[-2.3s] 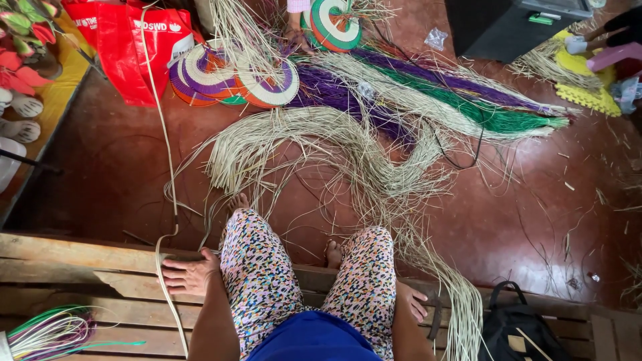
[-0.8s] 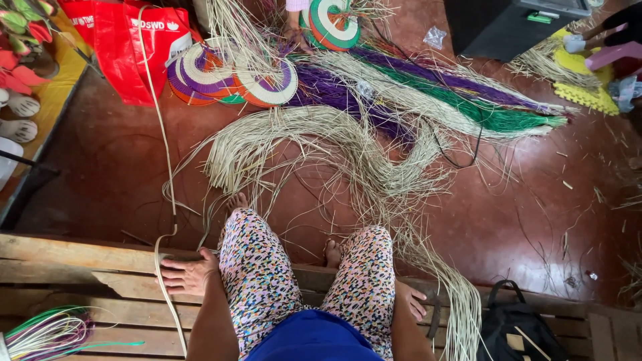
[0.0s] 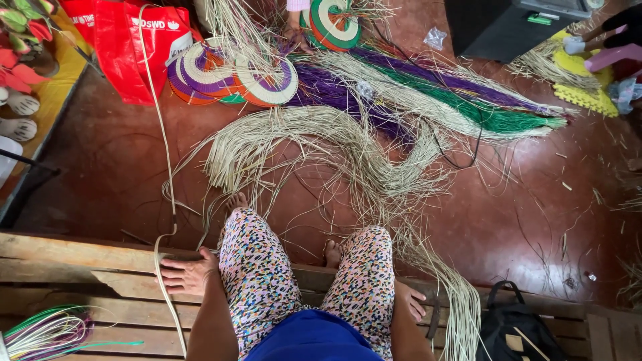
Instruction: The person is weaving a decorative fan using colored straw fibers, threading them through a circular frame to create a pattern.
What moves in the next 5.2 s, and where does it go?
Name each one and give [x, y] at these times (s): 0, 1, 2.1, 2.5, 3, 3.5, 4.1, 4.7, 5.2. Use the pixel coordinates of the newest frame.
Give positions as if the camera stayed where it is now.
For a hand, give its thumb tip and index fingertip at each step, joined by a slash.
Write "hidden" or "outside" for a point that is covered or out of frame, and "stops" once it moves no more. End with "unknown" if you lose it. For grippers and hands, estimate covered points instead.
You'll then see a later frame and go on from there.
right hand: [413, 298]/[426, 304] [418, 294]/[429, 298] [414, 299]/[430, 301] [410, 313]/[421, 317] [411, 301]/[424, 308] [415, 299]/[430, 300] stops

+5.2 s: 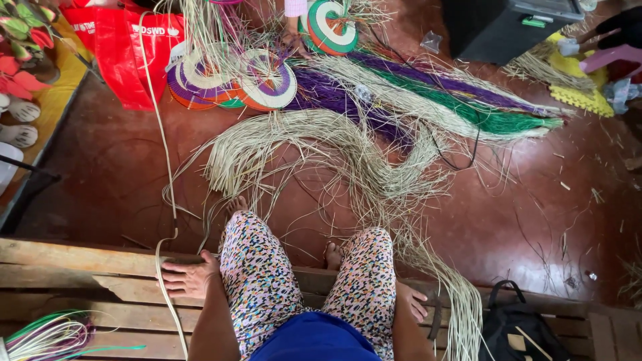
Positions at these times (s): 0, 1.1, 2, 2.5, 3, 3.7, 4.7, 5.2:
left hand: [202, 250]/[158, 265] [212, 243]/[173, 258] [210, 248]/[171, 263] [213, 247]/[173, 261] stops
right hand: [419, 295]/[430, 301] [401, 255]/[437, 291] [415, 294]/[427, 286] [417, 283]/[413, 283] [412, 281]/[413, 280] [418, 283]/[417, 284] stops

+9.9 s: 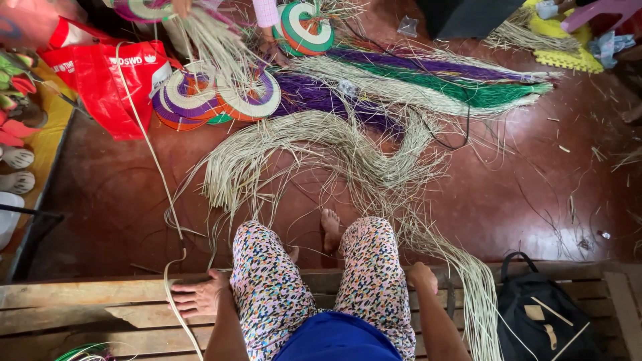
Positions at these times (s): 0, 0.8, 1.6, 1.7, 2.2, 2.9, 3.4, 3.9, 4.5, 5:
left hand: [208, 270]/[168, 289] [209, 271]/[168, 290] [209, 271]/[168, 290] [208, 271]/[168, 290] [208, 271]/[167, 290] [208, 272]/[168, 291] [208, 271]/[167, 291] [208, 273]/[167, 291] [213, 270]/[174, 289] [186, 273]/[162, 282]

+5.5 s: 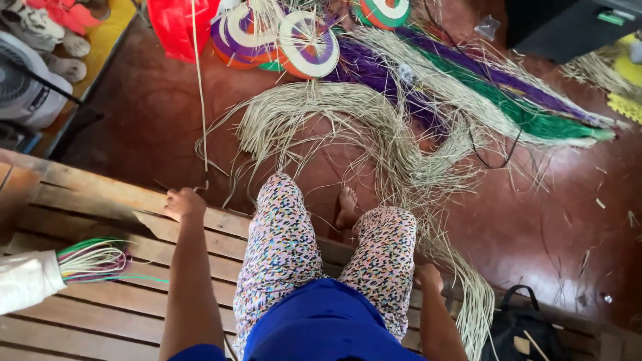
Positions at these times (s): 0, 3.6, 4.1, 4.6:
left hand: [192, 193]/[185, 195] [315, 116]/[330, 111] [299, 242]/[306, 241] [294, 247]/[296, 242]
right hand: [415, 275]/[417, 279] outside [389, 356]/outside outside

